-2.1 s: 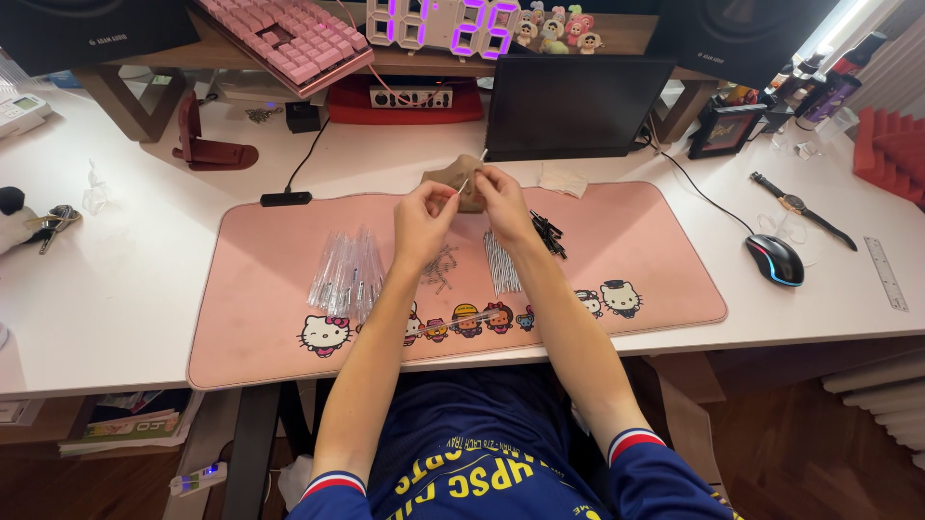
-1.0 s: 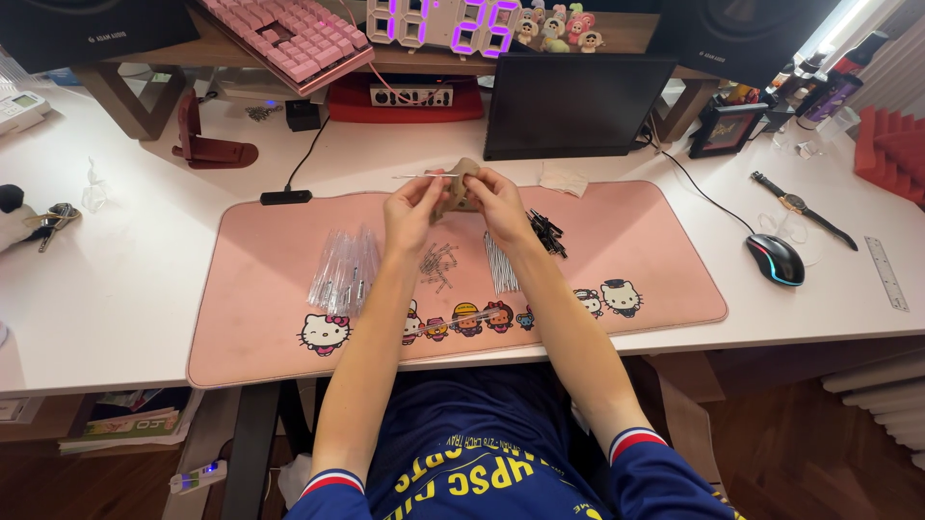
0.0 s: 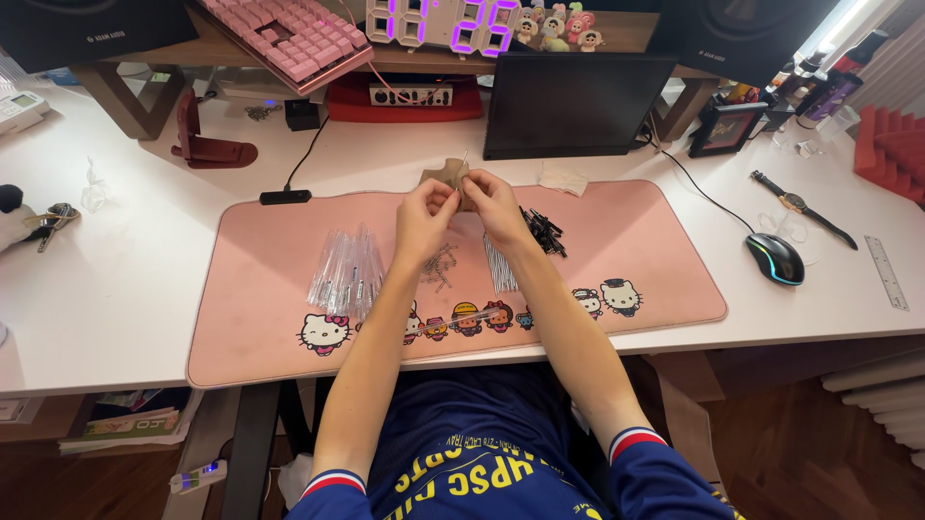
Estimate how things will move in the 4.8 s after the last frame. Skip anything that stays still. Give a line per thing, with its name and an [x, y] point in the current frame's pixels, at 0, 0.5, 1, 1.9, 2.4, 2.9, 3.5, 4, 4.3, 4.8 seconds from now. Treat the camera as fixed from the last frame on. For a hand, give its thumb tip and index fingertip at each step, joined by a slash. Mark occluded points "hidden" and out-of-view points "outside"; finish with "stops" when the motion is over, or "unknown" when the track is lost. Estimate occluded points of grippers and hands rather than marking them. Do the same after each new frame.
white pen refill: [461, 179] [467, 182] [466, 183] [463, 182] [448, 182] [427, 171] [438, 177] [465, 175] [465, 183] [443, 164]
left hand: [459, 194]/[457, 194] [466, 199]/[458, 199] [458, 192]/[457, 194] [459, 195]/[454, 193] [447, 189]/[444, 183] [427, 173]/[424, 168] [440, 181]/[441, 183] [459, 196]/[455, 193] [461, 197]/[457, 194] [436, 182]/[436, 183]
right hand: [459, 178]/[449, 176] [477, 170]/[467, 171] [487, 164]/[478, 164] [472, 174]/[464, 172] [480, 168]/[473, 165] [463, 181]/[458, 178] [460, 180]/[454, 177] [466, 177]/[456, 176] [481, 169]/[473, 169] [481, 166]/[476, 162]

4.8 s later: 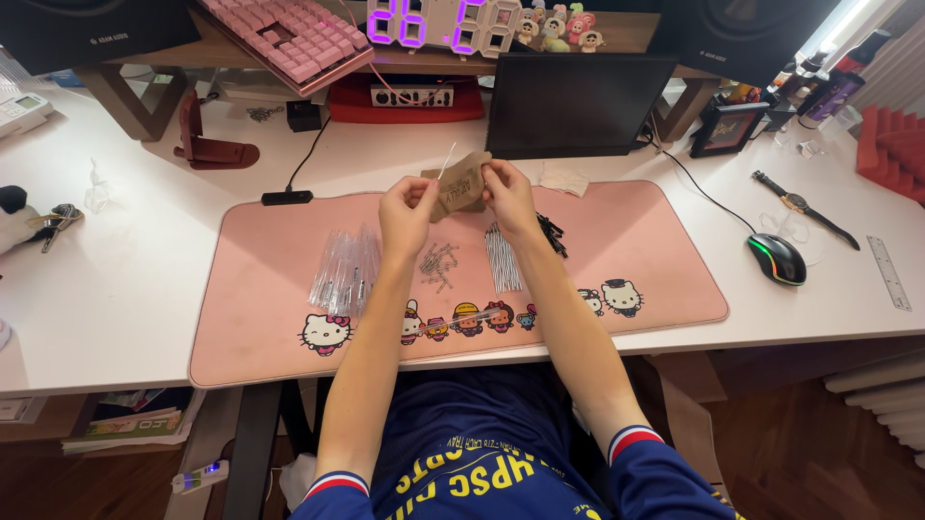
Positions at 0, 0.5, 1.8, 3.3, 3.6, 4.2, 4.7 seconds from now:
white pen refill: [445, 165] [455, 169] [498, 178] [488, 181] [476, 188] [457, 209] [450, 219]
clear pen barrel: [464, 319] [464, 319] hidden [454, 241] [451, 241] [448, 233] [447, 229]
left hand: [438, 183]/[438, 184] [449, 185]/[449, 186] [488, 270]/[484, 265] [467, 216]/[471, 213] [466, 213]/[469, 210] [459, 205]/[462, 203] [455, 202]/[458, 201]
right hand: [483, 167]/[478, 163] [479, 161]/[475, 156] [513, 153]/[513, 144] [506, 153]/[511, 142] [490, 160]/[491, 149] [470, 172]/[469, 161] [462, 176]/[458, 174]

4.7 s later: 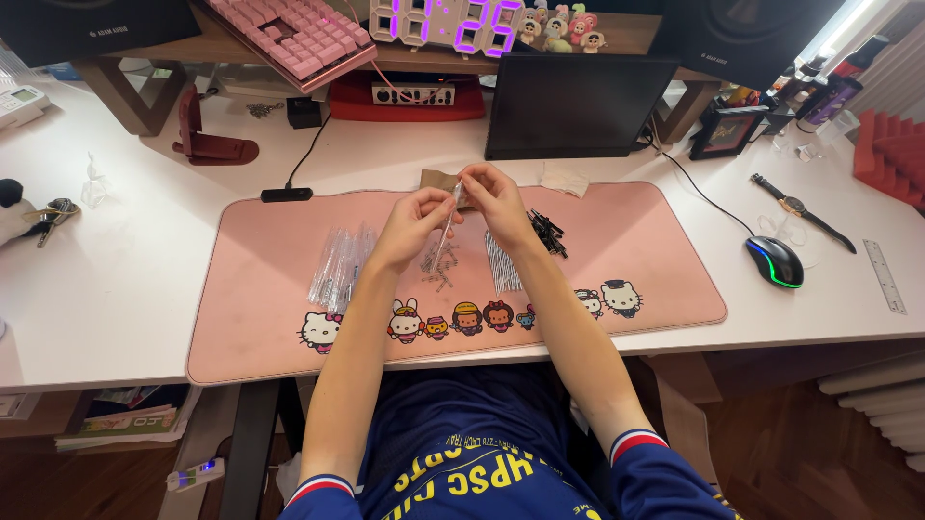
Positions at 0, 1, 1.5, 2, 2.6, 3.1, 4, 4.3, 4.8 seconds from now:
white pen refill: [449, 218] [444, 223] [442, 224] [441, 224] [440, 223] [451, 256] [470, 312] [453, 316] [453, 316]
clear pen barrel: [447, 228] [442, 228] [441, 228] [441, 227] [440, 226] [450, 258] [467, 313] [451, 318] [451, 318]
black pen clicker piece: hidden hidden hidden hidden hidden hidden hidden [479, 171] [443, 170]
left hand: [455, 201]/[458, 200] [451, 197]/[455, 196] [449, 196]/[453, 195] [449, 195]/[453, 196] [445, 191]/[448, 190] [476, 294]/[472, 288] [479, 321]/[476, 299] [468, 212]/[458, 201] [438, 178]/[437, 176]
right hand: [462, 175]/[458, 174] [457, 180]/[453, 175] [453, 182]/[450, 175] [451, 183]/[446, 174] [450, 184]/[442, 170] [532, 203]/[536, 199] [509, 177]/[511, 179] [480, 168]/[479, 158] [471, 166]/[471, 157]

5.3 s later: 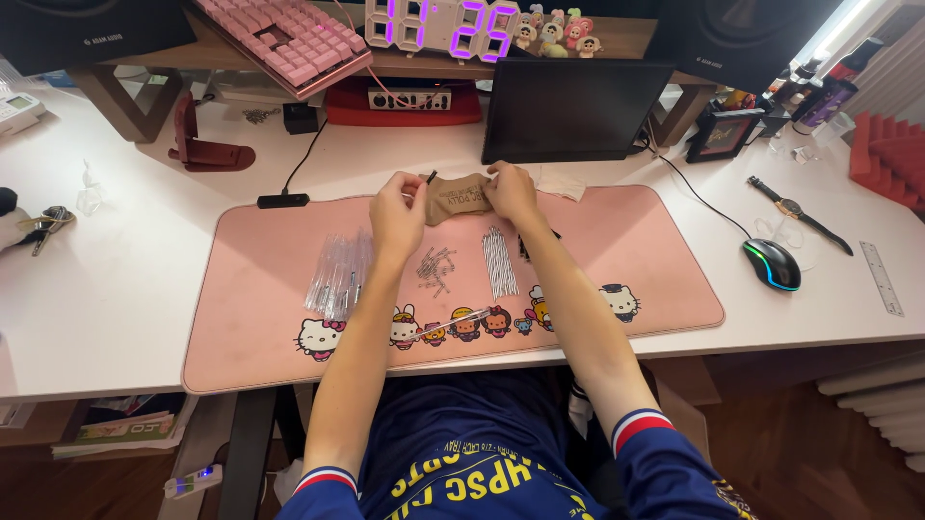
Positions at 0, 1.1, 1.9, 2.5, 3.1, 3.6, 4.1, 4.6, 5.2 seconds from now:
black pen clicker piece: [431, 178] [449, 173] [450, 177] stops
left hand: [425, 188]/[423, 186] [448, 183]/[451, 184] [449, 188]/[449, 188] [453, 190]/[452, 190] [449, 190]/[446, 186] [448, 183]/[457, 204] [449, 184]/[450, 195] stops
right hand: [490, 185]/[491, 172] [460, 170]/[458, 170] [451, 179]/[453, 172] [454, 179]/[452, 175] [456, 175]/[451, 173] stops

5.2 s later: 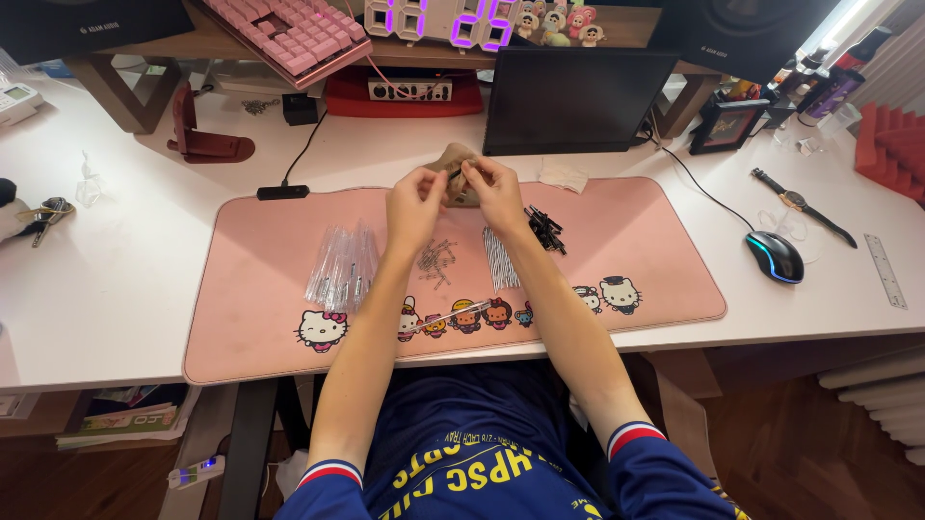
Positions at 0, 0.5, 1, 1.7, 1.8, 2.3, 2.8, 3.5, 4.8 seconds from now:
tan sock: [455, 172] [456, 173] [451, 174] [442, 182] [442, 182] [438, 187] [453, 175] stops
black pen clicker piece: [452, 173] [453, 174] [447, 177] [432, 169] [432, 168] [419, 159] [444, 167] [451, 175] [450, 177]
left hand: [447, 172]/[448, 186] [448, 180]/[448, 185] [439, 170]/[446, 192] [434, 164]/[434, 169] [440, 168]/[436, 168] [424, 159]/[424, 157] [443, 176]/[441, 174] [451, 183]/[449, 176] [452, 184]/[449, 178]
right hand: [459, 162]/[453, 161] [460, 163]/[454, 161] [456, 166]/[450, 163] [443, 179]/[440, 174] [444, 178]/[442, 173] [439, 185]/[438, 174] [456, 166]/[451, 160] [459, 168]/[452, 165] [452, 168]/[445, 174]

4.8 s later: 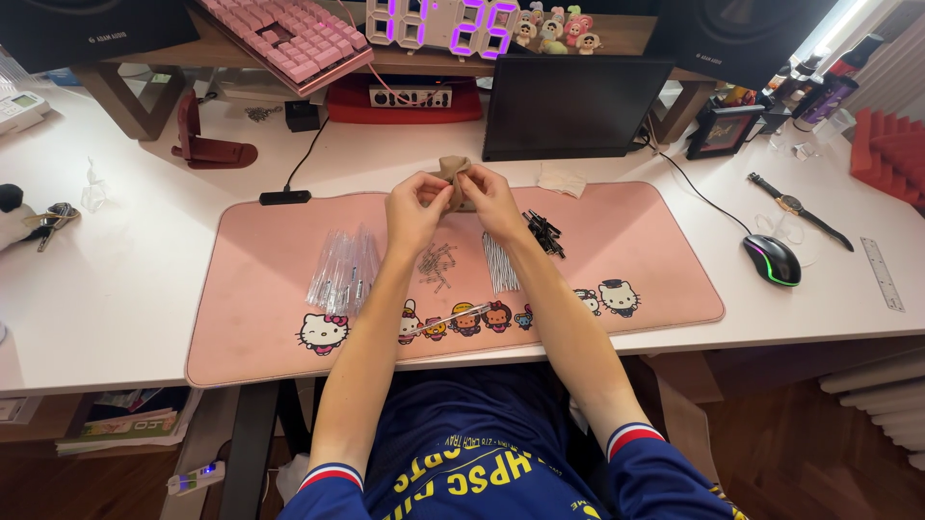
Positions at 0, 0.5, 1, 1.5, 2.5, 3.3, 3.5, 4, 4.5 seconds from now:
right hand: [452, 173]/[445, 179] [454, 172]/[449, 175] [459, 172]/[450, 172] stops

